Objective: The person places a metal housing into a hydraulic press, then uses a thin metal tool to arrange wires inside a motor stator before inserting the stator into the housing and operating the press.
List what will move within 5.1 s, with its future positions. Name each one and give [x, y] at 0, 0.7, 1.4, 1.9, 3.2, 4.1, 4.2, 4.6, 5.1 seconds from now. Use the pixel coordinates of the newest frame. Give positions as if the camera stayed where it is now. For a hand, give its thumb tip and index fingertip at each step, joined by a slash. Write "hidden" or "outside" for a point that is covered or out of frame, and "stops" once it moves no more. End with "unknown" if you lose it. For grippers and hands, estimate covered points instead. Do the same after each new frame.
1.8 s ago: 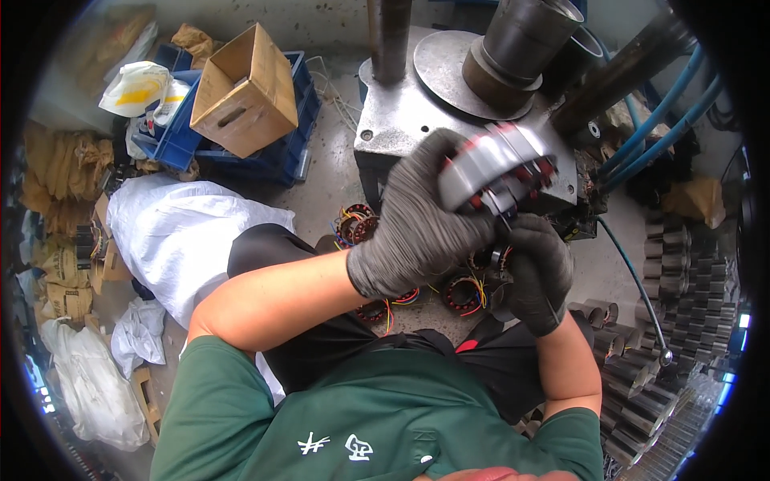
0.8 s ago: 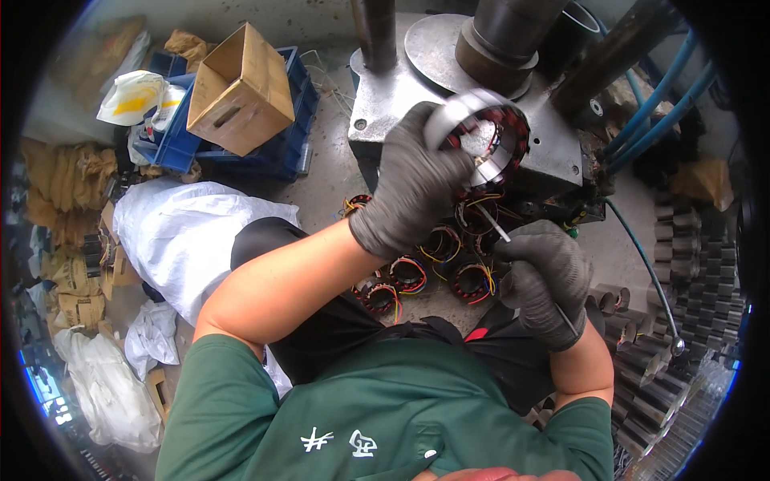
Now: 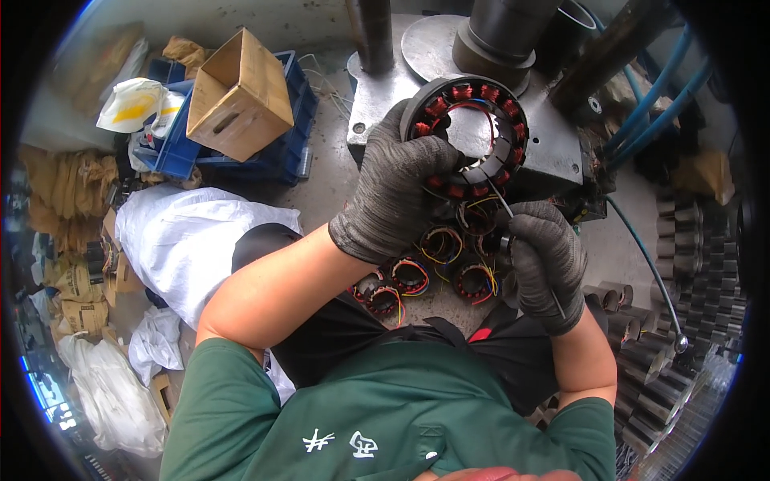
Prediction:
motor stator with copper windings: [466, 137] [486, 148] [453, 124] [466, 144] [472, 147] [466, 146] [472, 150] [452, 136] [467, 146]
thin metal tool: [529, 247] [520, 244] [545, 224] [563, 209] [565, 194] [563, 198] [565, 199] [566, 212] [563, 196]
left hand: [451, 153]/[462, 108] [482, 176]/[461, 133] [445, 129]/[445, 101] [442, 143]/[452, 124] [450, 160]/[459, 144] [447, 143]/[468, 126] [453, 146]/[472, 132] [440, 138]/[449, 116] [452, 146]/[467, 114]
right hand: [516, 239]/[513, 225] [501, 231]/[498, 215] [535, 229]/[528, 212] [556, 213]/[543, 192] [581, 199]/[559, 180] [571, 198]/[554, 183] [569, 197]/[552, 183] [580, 212]/[557, 199] [567, 196]/[549, 180]

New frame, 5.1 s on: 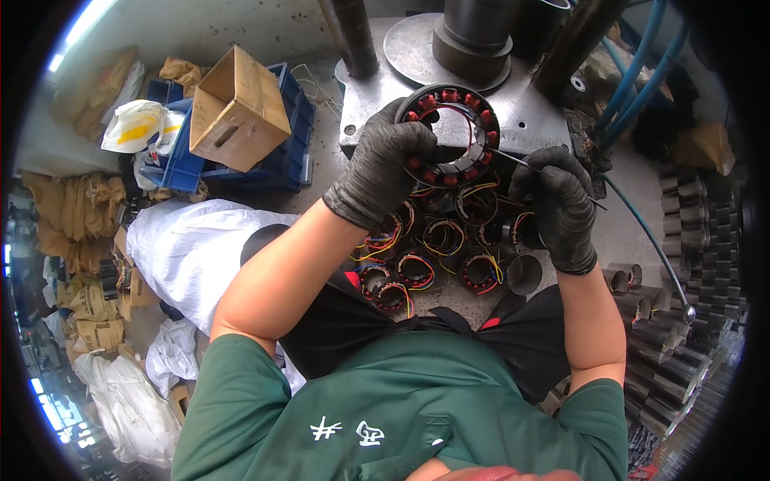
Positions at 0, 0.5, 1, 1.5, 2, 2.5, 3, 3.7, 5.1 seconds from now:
thin metal tool: [547, 174] [535, 197] [523, 208] [548, 192] [550, 211] [552, 183] [550, 177] [554, 186] [516, 203]
left hand: [431, 137]/[447, 106] [455, 152]/[451, 116] [466, 148]/[448, 120] [432, 145]/[442, 115] [435, 138]/[442, 111] [428, 146]/[430, 142] [424, 145]/[433, 147] [432, 148]/[447, 114] [478, 146]/[448, 115]
right hand: [552, 174]/[532, 160] [514, 186]/[503, 175] [509, 200]/[501, 191] [534, 187]/[520, 172] [557, 217]/[531, 195] [559, 182]/[536, 166] [567, 181]/[539, 167] [563, 196]/[537, 176] [503, 196]/[496, 187]

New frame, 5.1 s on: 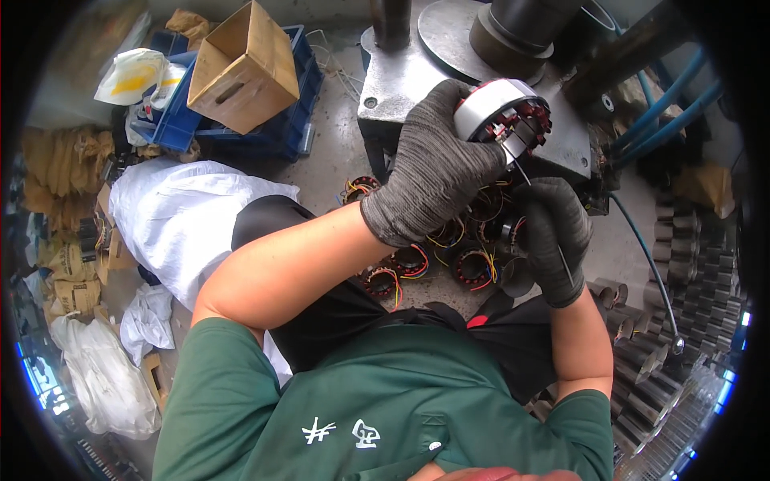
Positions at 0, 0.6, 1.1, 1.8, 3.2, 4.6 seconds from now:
motor stator with copper windings: [503, 123] [489, 123] [488, 124] [496, 156] [494, 160] [515, 136]
thin metal tool: [543, 210] [567, 216] [552, 221] [594, 206] [607, 199] [568, 203]
left hand: [524, 146]/[490, 106] [473, 128]/[486, 94] [478, 131]/[477, 96] [481, 155]/[490, 135] [474, 158]/[499, 139] [516, 153]/[485, 97]
right hand: [530, 201]/[526, 190] [559, 208]/[542, 196] [539, 213]/[533, 197] [590, 199]/[576, 181] [605, 186]/[592, 173] [534, 163]/[509, 148]

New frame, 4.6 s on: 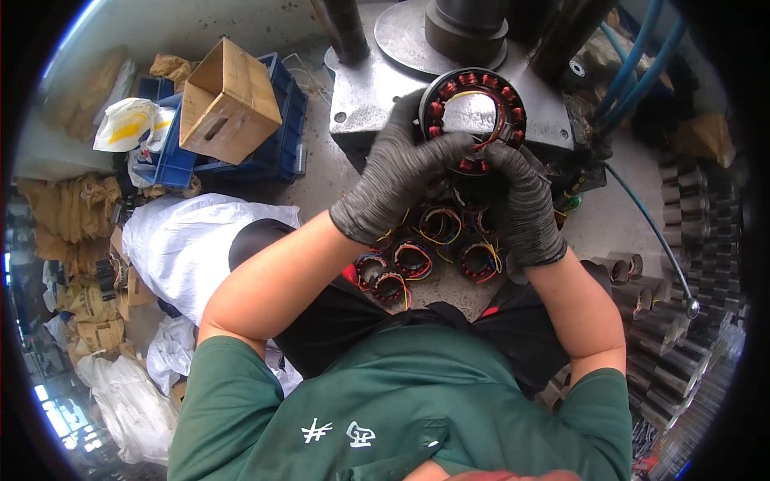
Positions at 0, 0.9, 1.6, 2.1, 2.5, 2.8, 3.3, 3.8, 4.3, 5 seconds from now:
motor stator with copper windings: [473, 121] [428, 114] [443, 113] [453, 125] [429, 120] [427, 126] [435, 130] [440, 143] [444, 152] [444, 145]
thin metal tool: [541, 178] [543, 187] [514, 191] [489, 211] [527, 203] [521, 204] [509, 216] [540, 204] [564, 167] [555, 164]
left hand: [471, 138]/[439, 91] [410, 124]/[402, 83] [428, 132]/[410, 82] [448, 134]/[424, 83] [410, 124]/[410, 101] [407, 131]/[417, 96] [418, 137]/[421, 101] [428, 145]/[426, 106] [423, 152]/[440, 118] [425, 146]/[435, 106]
right hand: [497, 144]/[472, 135] [544, 190]/[522, 171] [498, 174]/[487, 163] [473, 185]/[462, 170] [508, 195]/[499, 187] [505, 194]/[495, 182] [487, 199]/[483, 182] [514, 194]/[506, 186] [555, 160]/[535, 151] [557, 160]/[534, 146]

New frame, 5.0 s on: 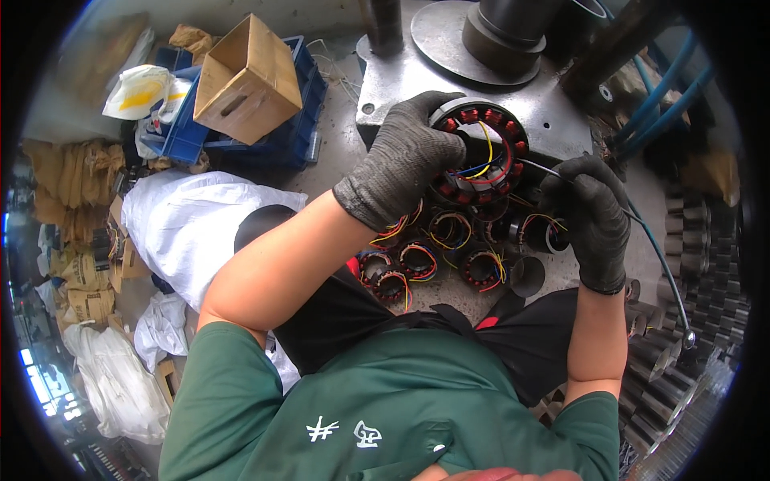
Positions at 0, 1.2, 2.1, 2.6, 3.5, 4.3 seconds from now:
motor stator with copper windings: [475, 152] [474, 152] [476, 151] [485, 158] [483, 163] [482, 126]
thin metal tool: [581, 185] [573, 175] [580, 185] [571, 186] [564, 194] [541, 203]
left hand: [459, 150]/[470, 111] [457, 157]/[468, 114] [455, 152]/[466, 114] [456, 159]/[476, 115] [499, 142]/[470, 84] [475, 136]/[467, 84]
right hand: [584, 181]/[563, 165] [575, 173]/[549, 163] [577, 179]/[557, 164] [582, 185]/[557, 174] [524, 182]/[507, 155] [516, 181]/[491, 154]

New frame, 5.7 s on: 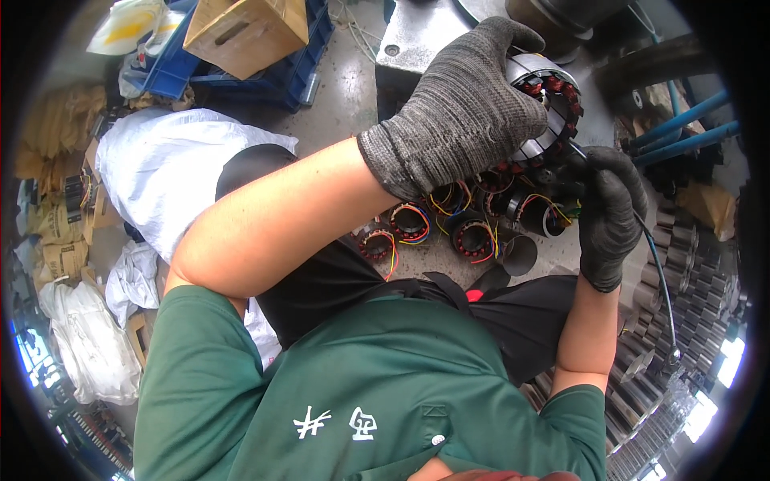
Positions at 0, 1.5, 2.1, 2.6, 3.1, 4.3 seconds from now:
motor stator with copper windings: [538, 109] [493, 98] [641, 19] [598, 138] [592, 139] [630, 170]
left hand: [536, 108]/[522, 45] [501, 72]/[488, 39] [603, 84]/[666, 80] [523, 96]/[537, 62] [551, 135]/[547, 135] [579, 219]/[639, 172]
right hand: [606, 177]/[592, 152] [583, 125]/[598, 113] [596, 119]/[606, 103] [631, 146]/[607, 110] [650, 175]/[605, 112] [684, 185]/[642, 128]

